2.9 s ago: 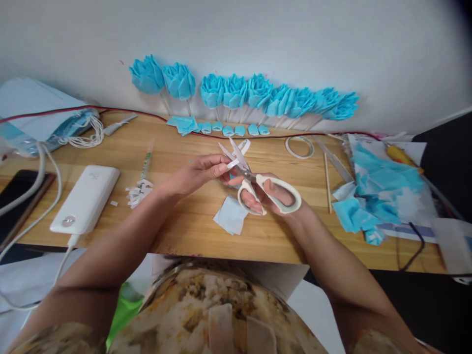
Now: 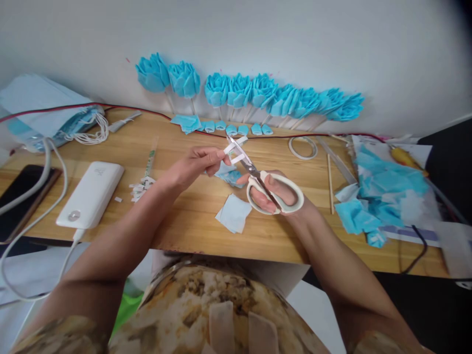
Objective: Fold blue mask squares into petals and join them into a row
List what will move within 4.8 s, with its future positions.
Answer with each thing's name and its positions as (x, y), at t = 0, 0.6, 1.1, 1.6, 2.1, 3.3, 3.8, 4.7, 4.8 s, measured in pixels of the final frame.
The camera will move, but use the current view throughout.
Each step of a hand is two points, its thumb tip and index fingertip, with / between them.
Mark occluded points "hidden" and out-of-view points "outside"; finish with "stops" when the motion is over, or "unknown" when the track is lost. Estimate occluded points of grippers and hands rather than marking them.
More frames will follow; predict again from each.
white-handled scissors: (260, 181) (276, 200) (338, 231) (306, 222) stops
thin roll of white tape: (235, 146) (241, 147) (267, 165) (288, 180) stops
blue and white mask square: (224, 170) (224, 170) (224, 170) (224, 170) (224, 170) (250, 144) (223, 154) (179, 119) (175, 117)
joined row of blue petals: (230, 176) (230, 176) (230, 176) (230, 176) (230, 176) (230, 176) (230, 176) (230, 176) (209, 162)
left hand: (227, 151)/(227, 166) (241, 152)/(236, 164) unknown
right hand: (264, 176)/(242, 187) (260, 217)/(251, 195) (353, 233)/(327, 227) (327, 212)/(323, 208) (232, 165)/(223, 159) (261, 131)/(252, 137) (240, 141)/(231, 145) (227, 156)/(222, 151) (212, 165)/(211, 161)

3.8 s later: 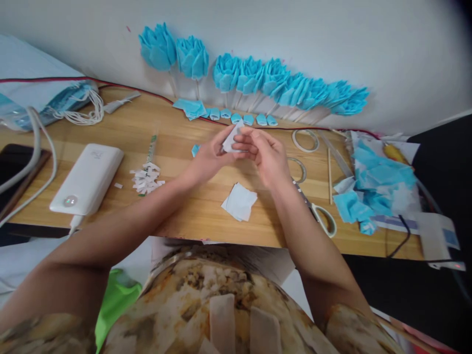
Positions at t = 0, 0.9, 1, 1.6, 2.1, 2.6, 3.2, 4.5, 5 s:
blue and white mask square: (234, 140) (187, 100) (183, 98) (180, 97) (180, 101) (184, 104) (203, 137) (252, 166) (251, 167)
joined row of blue petals: (210, 152) (210, 152) (209, 148) (217, 125) (234, 101) (248, 141) stops
left hand: (241, 153)/(241, 127) (188, 103)/(192, 92) (183, 99)/(186, 87) (177, 110)/(175, 91) (180, 113)/(176, 97) (182, 114)/(180, 99) (200, 111)/(206, 126) (258, 159)/(257, 163) (260, 160)/(255, 163)
right hand: (254, 126)/(240, 132) (235, 144)/(229, 138) (218, 153)/(217, 149) (225, 125)/(223, 129) (252, 67)/(256, 80) (275, 135)/(275, 143) (275, 132)/(273, 144) (280, 149)/(268, 149) (288, 139)/(280, 137)

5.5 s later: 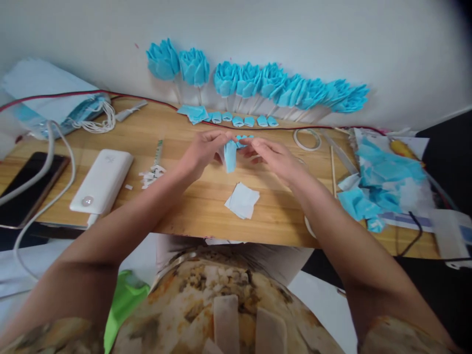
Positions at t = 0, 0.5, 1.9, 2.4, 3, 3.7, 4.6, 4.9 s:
blue and white mask square: (230, 155) (220, 159) (232, 164) (250, 155) (250, 161) (231, 168) stops
left hand: (234, 131)/(234, 143) (216, 138)/(221, 146) (229, 159)/(225, 164) (219, 157)/(224, 157) (238, 166)/(240, 169) (233, 166)/(229, 175) (233, 161)/(233, 151) (230, 165)/(225, 168)
right hand: (250, 138)/(238, 146) (226, 168)/(217, 146) (236, 160)/(230, 147) (251, 142)/(251, 154) (245, 144)/(249, 161) (234, 154)/(237, 167) (238, 154)/(237, 161) (236, 156)/(235, 155)

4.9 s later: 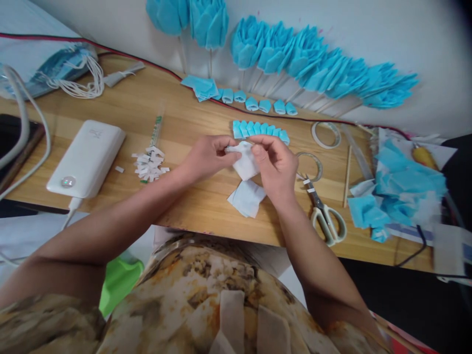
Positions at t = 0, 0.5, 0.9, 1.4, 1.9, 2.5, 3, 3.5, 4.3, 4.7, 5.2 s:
blue and white mask square: (245, 160) (251, 159) (305, 143) (276, 157) (256, 164) (259, 153) (255, 156) (257, 155) (257, 157) (264, 158) (268, 157)
left hand: (240, 156)/(234, 159) (243, 152)/(240, 158) (255, 162)/(244, 170) (258, 155)/(245, 162) (254, 158)/(242, 158) (257, 149)/(243, 152) (244, 153)/(239, 154) (252, 155)/(240, 158) (248, 162)/(239, 166) (250, 170)/(244, 179) (254, 176)/(242, 183)
right hand: (250, 146)/(248, 144) (266, 140)/(261, 145) (289, 128)/(277, 139) (274, 128)/(267, 144) (256, 138)/(252, 151) (266, 135)/(260, 136) (257, 138)/(253, 140) (266, 135)/(261, 143) (265, 134)/(260, 148) stops

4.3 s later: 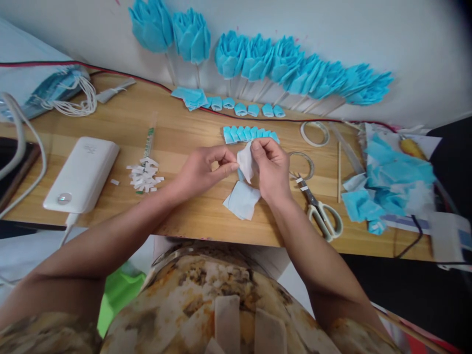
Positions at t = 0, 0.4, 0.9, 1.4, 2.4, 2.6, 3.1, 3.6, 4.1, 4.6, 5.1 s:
blue and white mask square: (246, 161) (254, 162) (257, 160) (254, 156) (244, 162) (246, 160) (233, 165) (236, 142) (227, 145) (235, 153) (236, 155)
left hand: (239, 166)/(231, 171) (241, 173)/(236, 183) (245, 179)/(235, 187) (237, 151)/(232, 161) (236, 166)/(238, 148) (239, 154)/(238, 144) (231, 149)/(223, 153) (219, 129)/(215, 134) (226, 134)/(231, 145) (237, 149)/(238, 155) (232, 143)/(227, 150)
right hand: (252, 139)/(250, 152) (251, 140)/(249, 150) (250, 138)/(250, 151) (267, 136)/(259, 143) (252, 143)/(250, 135) (252, 144)/(253, 128) (229, 163)/(230, 136) (245, 149)/(254, 118) (245, 157)/(230, 154) (247, 142)/(244, 151) (249, 140)/(248, 154)

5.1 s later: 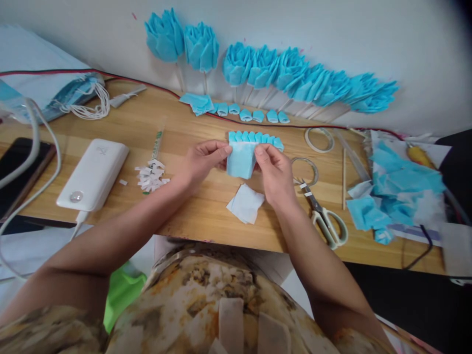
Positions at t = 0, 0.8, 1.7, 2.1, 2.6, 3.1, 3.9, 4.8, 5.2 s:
blue and white mask square: (241, 159) (243, 163) (240, 156) (239, 153) (246, 148) (235, 150) (230, 155) (233, 155) (233, 152)
left hand: (237, 147)/(232, 154) (236, 137)/(229, 153) (240, 156)/(231, 159) (239, 154)/(230, 158) (234, 145)/(231, 155) (224, 131)/(238, 151) (229, 154)/(238, 146) (233, 155)/(239, 149) (235, 163)/(238, 140)
right hand: (254, 146)/(252, 159) (255, 148)/(254, 162) (264, 140)/(252, 154) (248, 149)/(249, 158) (254, 148)/(255, 153) (241, 159)/(237, 161) (241, 162)/(240, 159) (244, 159)/(247, 147) (243, 156)/(247, 141)

